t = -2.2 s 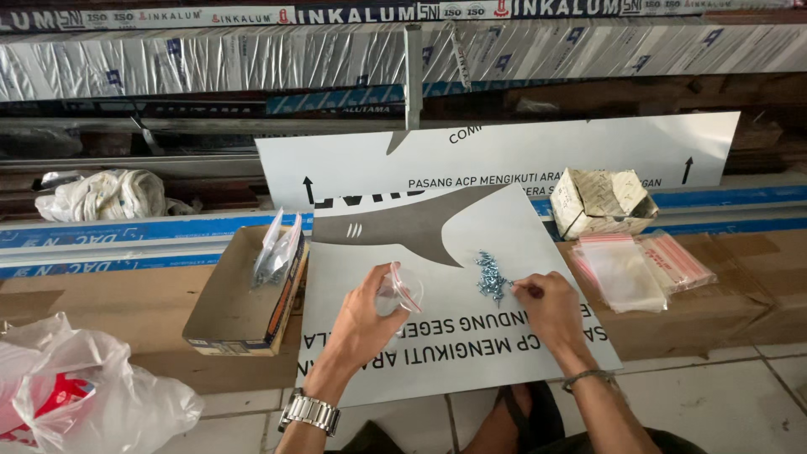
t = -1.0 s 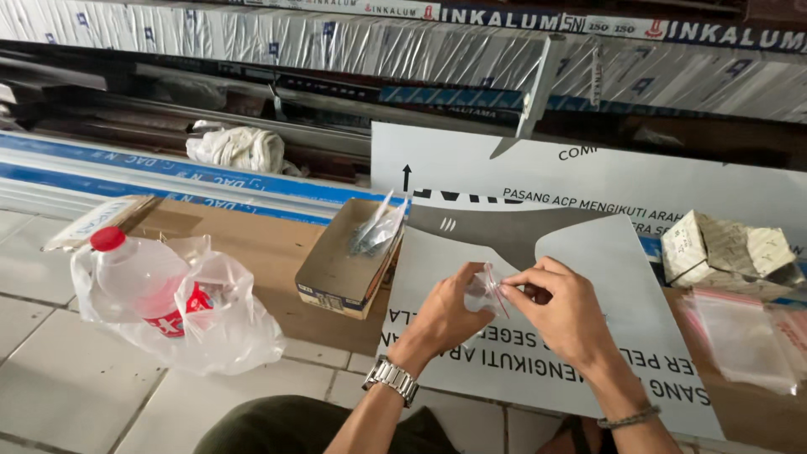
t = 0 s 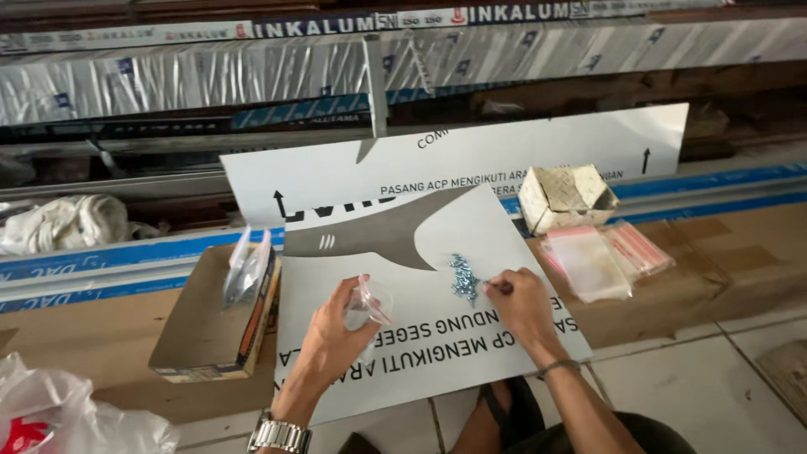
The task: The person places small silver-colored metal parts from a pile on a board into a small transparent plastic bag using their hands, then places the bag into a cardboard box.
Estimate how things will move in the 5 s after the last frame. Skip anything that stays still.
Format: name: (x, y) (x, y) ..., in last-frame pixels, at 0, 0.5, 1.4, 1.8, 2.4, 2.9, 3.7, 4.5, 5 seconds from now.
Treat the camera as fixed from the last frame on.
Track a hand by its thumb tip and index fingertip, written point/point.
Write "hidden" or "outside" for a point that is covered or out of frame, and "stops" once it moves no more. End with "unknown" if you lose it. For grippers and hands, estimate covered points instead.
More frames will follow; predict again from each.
right hand: (487, 287)/(490, 289) (458, 267)/(461, 267) (472, 267)/(475, 271) (486, 284)/(486, 276) (486, 281)/(485, 279) (385, 289)/(384, 288) (498, 281)/(498, 279) (484, 292)/(481, 298) (480, 290)/(480, 294)

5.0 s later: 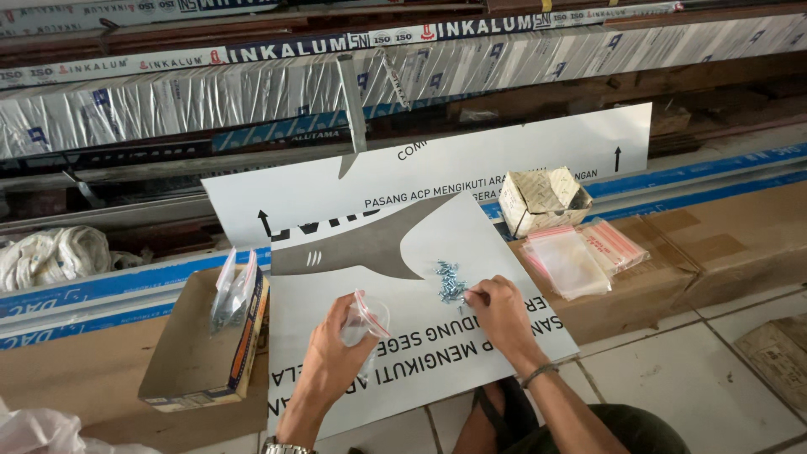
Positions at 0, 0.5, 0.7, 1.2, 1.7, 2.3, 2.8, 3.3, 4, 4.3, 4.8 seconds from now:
left hand: (381, 328)/(366, 295) (374, 333)/(363, 298) (373, 334)/(363, 298) (363, 341)/(351, 297) (363, 337)/(351, 298) (374, 336)/(365, 299) (379, 340)/(367, 298) (369, 341)/(357, 301) (370, 336)/(362, 299) (379, 335)/(367, 302) (379, 335)/(369, 302)
right hand: (468, 295)/(469, 299) (478, 306)/(480, 309) (455, 285)/(455, 284) (368, 312)/(368, 309) (467, 270)/(469, 273) (470, 304)/(470, 299) (422, 287)/(420, 285) (388, 301)/(384, 292) (480, 292)/(469, 278) (473, 291)/(468, 297) (456, 299)/(464, 301)

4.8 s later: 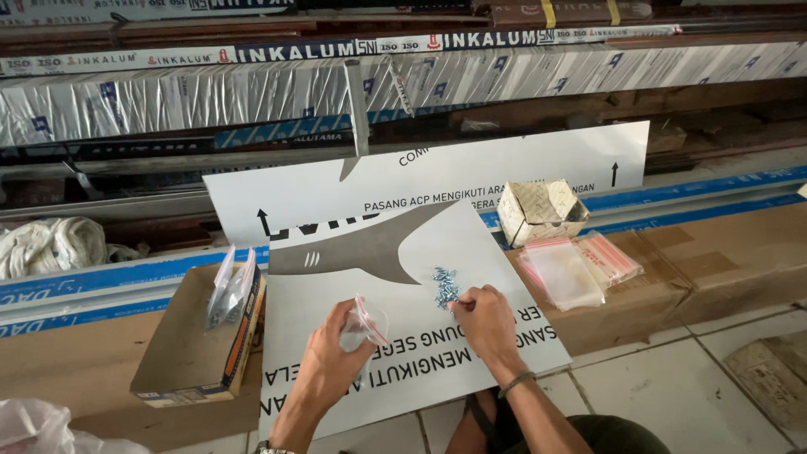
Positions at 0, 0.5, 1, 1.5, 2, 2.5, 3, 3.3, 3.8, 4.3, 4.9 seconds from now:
right hand: (451, 305)/(458, 307) (465, 298)/(462, 301) (371, 314)/(370, 310) (466, 303)/(468, 306) (465, 315)/(462, 311) (428, 298)/(425, 297) (434, 297)/(430, 290) (454, 321)/(450, 313) (472, 311)/(470, 314) (415, 304)/(412, 303) (442, 299)/(461, 286)

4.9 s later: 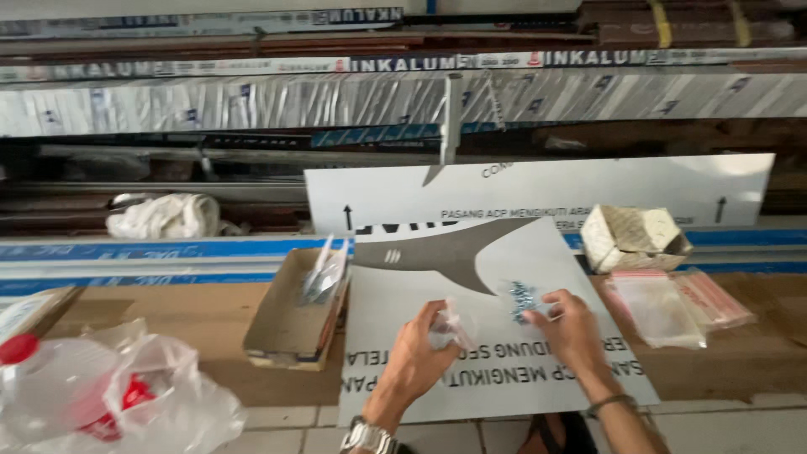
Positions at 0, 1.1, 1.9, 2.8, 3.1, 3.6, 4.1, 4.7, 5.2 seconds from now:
small silver screw: hidden (535, 322) (489, 305) (465, 312) (470, 311) hidden hidden hidden hidden
right hand: (523, 312)/(542, 302) (536, 324)/(534, 324) (495, 305)/(490, 299) (470, 314)/(466, 310) (471, 316)/(469, 313) (564, 308)/(556, 306) (545, 311)/(535, 302) (541, 320)/(546, 327) (537, 325)/(541, 332)

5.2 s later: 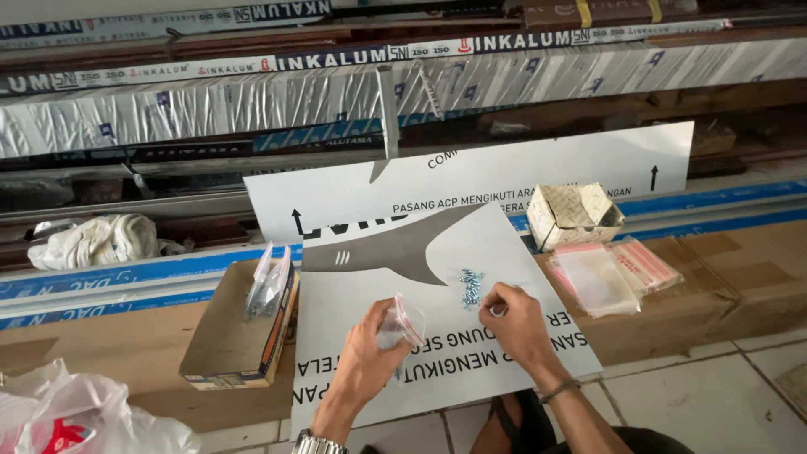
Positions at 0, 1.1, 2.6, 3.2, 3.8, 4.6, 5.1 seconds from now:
small clear zip bag with red seal: (401, 324) (397, 323) (384, 317) stops
left hand: (412, 339)/(406, 307) (407, 344)/(397, 303) (393, 331)/(388, 297) (394, 331)/(390, 299) (393, 333)/(390, 299) (405, 333)/(397, 300) (396, 333)/(391, 295)
right hand: (484, 311)/(488, 317) (415, 305)/(419, 299) (484, 275)/(485, 267) (410, 282)/(406, 280) (483, 297)/(483, 301) (508, 296)/(505, 293) (408, 284)/(404, 283)

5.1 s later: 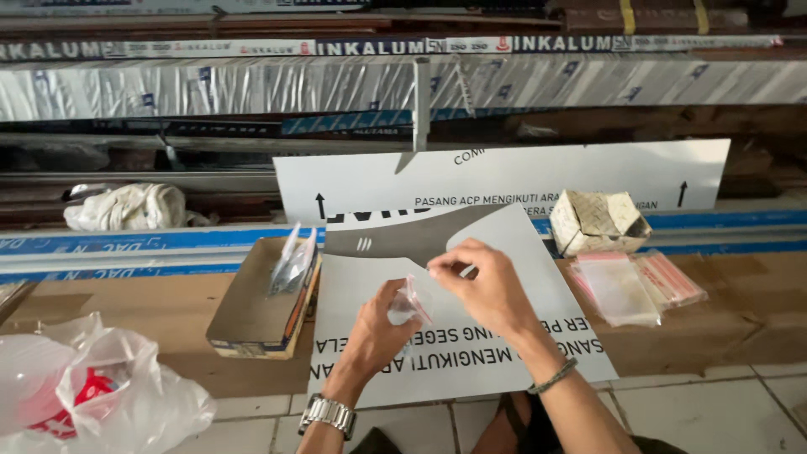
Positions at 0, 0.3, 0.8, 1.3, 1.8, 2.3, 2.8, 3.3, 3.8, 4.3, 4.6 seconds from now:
right hand: (432, 271)/(428, 270) (464, 263)/(461, 261) (498, 299)/(495, 295) (504, 300)/(501, 294) (525, 290)/(526, 284) (414, 296)/(410, 286) (511, 295)/(508, 296) (505, 294)/(501, 300) (524, 302)/(518, 302) (422, 291)/(420, 288) (453, 279)/(450, 269)

